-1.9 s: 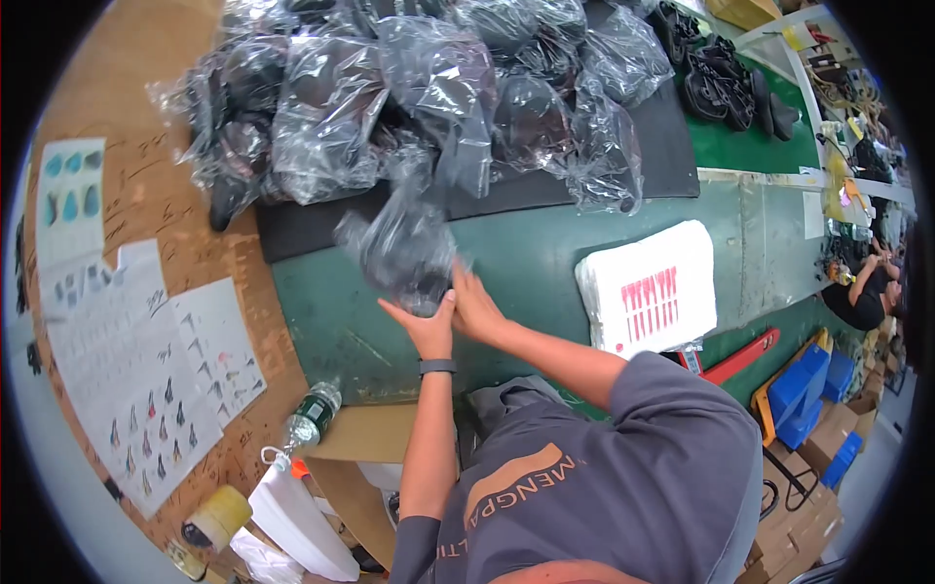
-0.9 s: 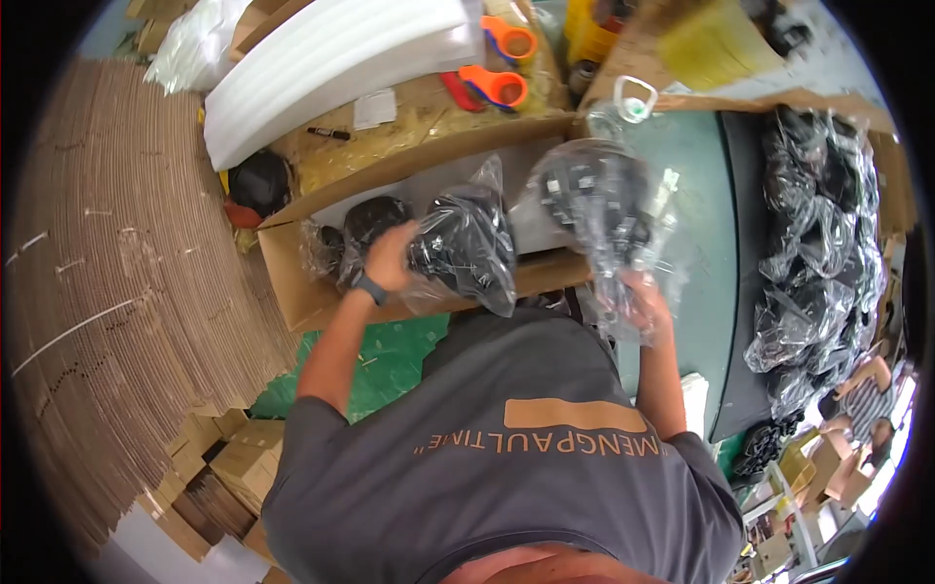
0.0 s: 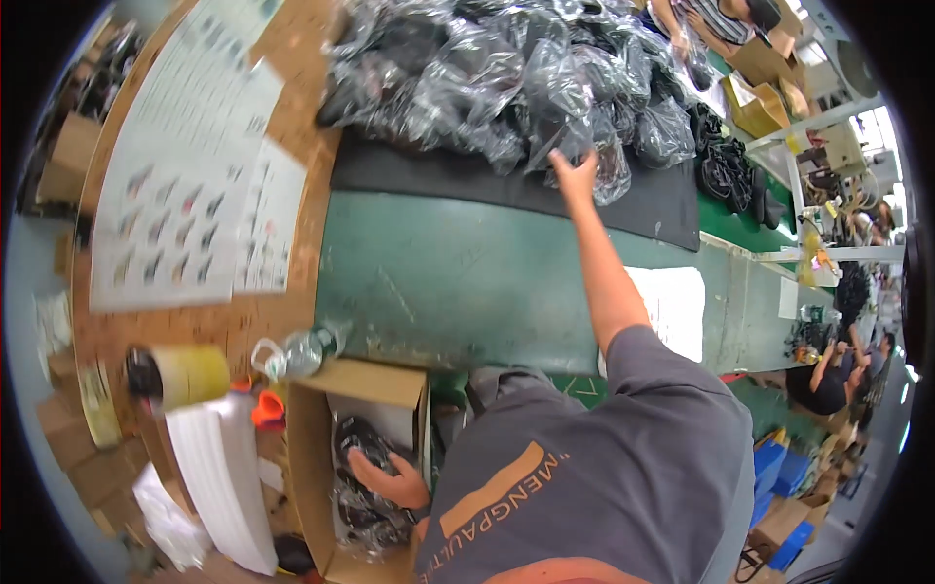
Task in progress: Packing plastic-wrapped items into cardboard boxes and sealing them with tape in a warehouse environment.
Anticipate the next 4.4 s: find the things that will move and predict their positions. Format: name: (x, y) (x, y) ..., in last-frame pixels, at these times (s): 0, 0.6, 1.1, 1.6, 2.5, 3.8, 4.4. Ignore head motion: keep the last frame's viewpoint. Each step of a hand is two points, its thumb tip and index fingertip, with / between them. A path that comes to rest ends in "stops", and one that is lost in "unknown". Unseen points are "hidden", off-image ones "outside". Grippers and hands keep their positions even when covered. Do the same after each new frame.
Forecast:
black shoe in clear plastic bag: (560, 102) (476, 243) (463, 372) (403, 397) (387, 390) (387, 390) hidden
black shoe in clear plastic bag: (609, 161) (609, 161) (533, 246) (460, 285) (394, 311) stops
long brown cardboard box: (358, 467) (358, 467) (358, 467) (358, 467) (358, 467) (381, 475) (376, 470)
left hand: (387, 457)/(354, 449) (492, 296)/(485, 291) (453, 404)/(465, 394) (406, 481)/(387, 456) (373, 500)/(350, 507) (382, 491)/(356, 486) (366, 493)/(333, 486)
right hand: (550, 151)/(580, 142) (534, 316)/(516, 294) (515, 228)/(526, 175) (479, 304)/(474, 270) (356, 420)/(351, 375) (362, 435)/(345, 407) (380, 452)/(349, 444)

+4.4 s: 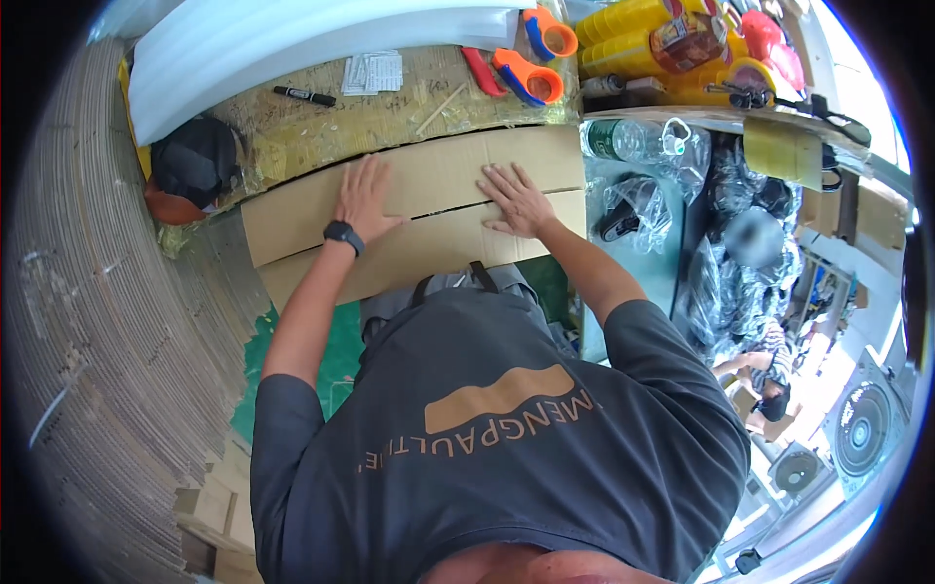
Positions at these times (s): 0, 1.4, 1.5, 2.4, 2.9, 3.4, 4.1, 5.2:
long brown cardboard box: (421, 213) (416, 254) (421, 244) (394, 233) (394, 233) (394, 233) (389, 253) (380, 256)
orange and blue tape dispenser: (527, 79) (445, 194) (444, 217) (382, 315) (273, 300) (275, 265) (552, 269) (552, 146)
left hand: (402, 217)/(395, 170) (422, 267)/(416, 208) (418, 251)/(412, 191) (322, 324)/(342, 316) (207, 297)/(212, 279) (235, 241)/(230, 237) (508, 225)/(499, 187) (482, 279)/(462, 250)
right hand: (488, 221)/(482, 179) (424, 185)/(443, 170) (437, 225)/(456, 207) (402, 335)/(392, 305) (297, 319)/(269, 303) (297, 285)/(283, 266) (564, 289)/(551, 268) (551, 167)/(556, 147)

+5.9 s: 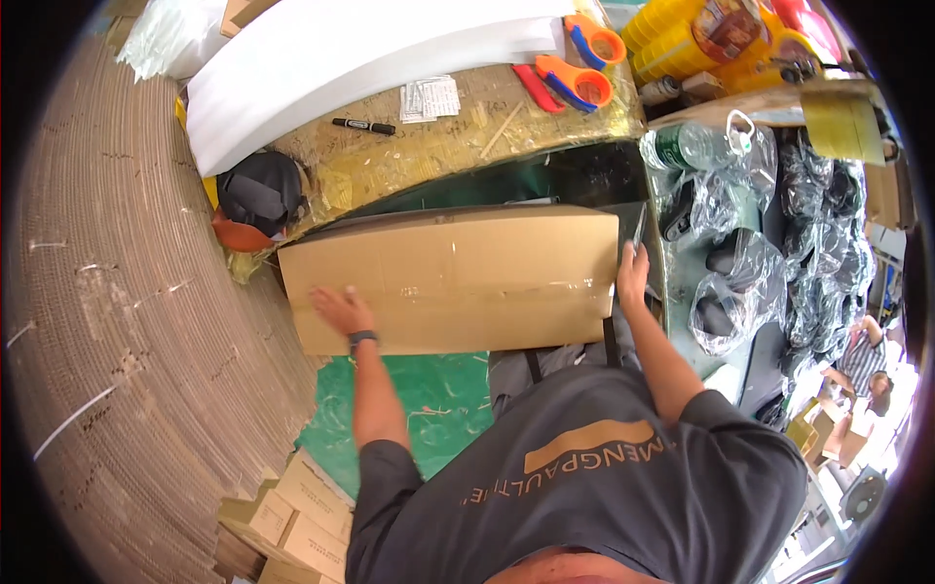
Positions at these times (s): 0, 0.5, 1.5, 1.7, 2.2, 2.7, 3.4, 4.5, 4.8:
long brown cardboard box: (450, 285) (445, 291) (552, 310) (552, 310) (552, 310) (552, 310) (552, 310) (483, 277) (482, 269)
small white label sticker: hidden (442, 103) (625, 346) (632, 349) (670, 324) (668, 343) (570, 321) (573, 227) hidden
left hand: (353, 282)/(319, 283) (327, 284)/(296, 286) (627, 338)/(624, 329) (633, 341)/(630, 334) (659, 332)/(649, 305) (663, 358)/(655, 354) (566, 344)/(560, 332) (580, 369)/(582, 343) (464, 317)/(437, 303)
right hand: (622, 236)/(633, 230) (452, 112)/(458, 100) (650, 337)/(640, 335) (656, 343)/(648, 342) (671, 349)/(672, 351) (670, 376)/(673, 373) (611, 279)/(612, 270) (582, 223)/(579, 221) (585, 204)/(578, 207)

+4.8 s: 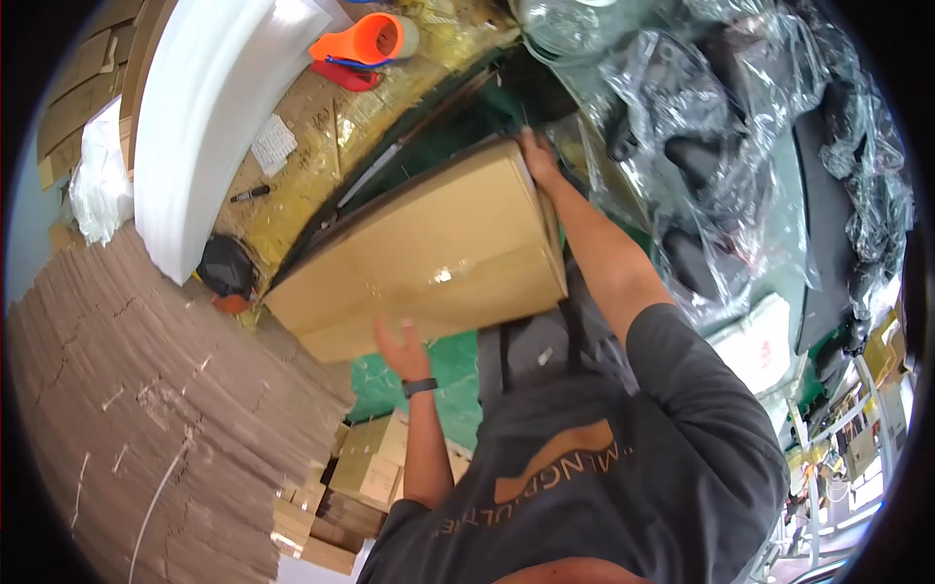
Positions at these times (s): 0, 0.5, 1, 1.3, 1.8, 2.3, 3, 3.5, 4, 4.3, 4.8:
long brown cardboard box: (424, 255) (428, 272) (432, 301) (440, 387) (410, 460) (374, 480) (320, 478) (298, 482) (332, 515) (352, 519) (350, 522)
left hand: (406, 320)/(380, 314) (285, 335)/(296, 331) (336, 372)/(357, 370) (384, 417)/(403, 404) (427, 463)/(439, 451) (390, 496)/(399, 488) (337, 484)/(343, 477) (312, 501)/(317, 496) (340, 546)/(347, 547) (344, 527)/(352, 530) (334, 515)/(345, 516)
right hand: (523, 130)/(529, 130) (515, 159)/(515, 173) (518, 167)/(510, 179) (257, 427)/(274, 407) (345, 524)/(349, 508) (360, 519)/(364, 509) (317, 501)/(319, 492) (307, 490)/(310, 483) (320, 488)/(324, 482) (321, 496)/(323, 490) (319, 513)/(323, 511)

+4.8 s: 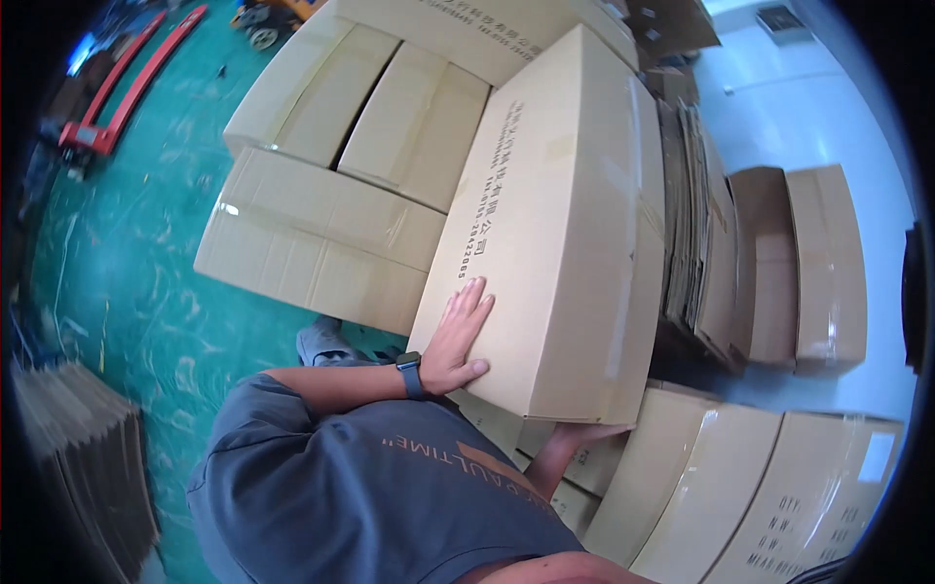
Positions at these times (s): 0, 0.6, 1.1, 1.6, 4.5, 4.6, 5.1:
left hand: (496, 359)/(490, 288) (363, 336)/(352, 310) (166, 423)/(151, 414) (61, 381)/(56, 373) unknown
right hand: (628, 407)/(630, 379) (542, 408)/(553, 384) (236, 354)/(247, 333) (39, 249)/(45, 236) unknown

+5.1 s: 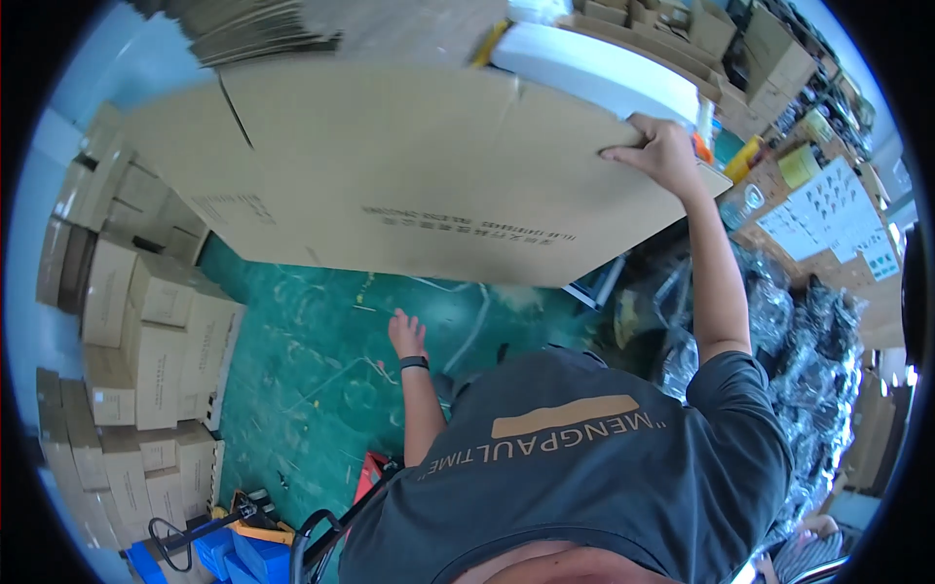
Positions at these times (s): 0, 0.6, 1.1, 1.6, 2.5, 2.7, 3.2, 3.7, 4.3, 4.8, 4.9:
orange and blue tape dispenser: (698, 152) (698, 152) (698, 152) (698, 152) (698, 152) (698, 152) (699, 140) (598, 146) (585, 263) (637, 186) (612, 188)
long brown cardboard box: (431, 175) (532, 266) (514, 224) (552, 207) (619, 199) (585, 219) (585, 203) (557, 181) (581, 185) (587, 143) (587, 143)
left hand: (399, 309)/(394, 316) (349, 224)/(347, 246) (371, 252)/(346, 240) (443, 180)/(439, 144) (528, 188)/(503, 149) (538, 194)/(521, 170) (551, 197)/(549, 155) (575, 193)/(574, 150) (571, 189)/(571, 147) (593, 173)/(602, 178) (597, 170)/(605, 175)
right hand: (609, 156)/(631, 140) (665, 304)/(654, 290) (673, 198)/(680, 196) (639, 207)/(657, 204) (630, 181)/(634, 174) (669, 148)/(671, 147) (700, 137)/(705, 138) (583, 136)/(589, 139) (576, 267)/(588, 267) (638, 206)/(648, 174) (622, 215)/(623, 176)

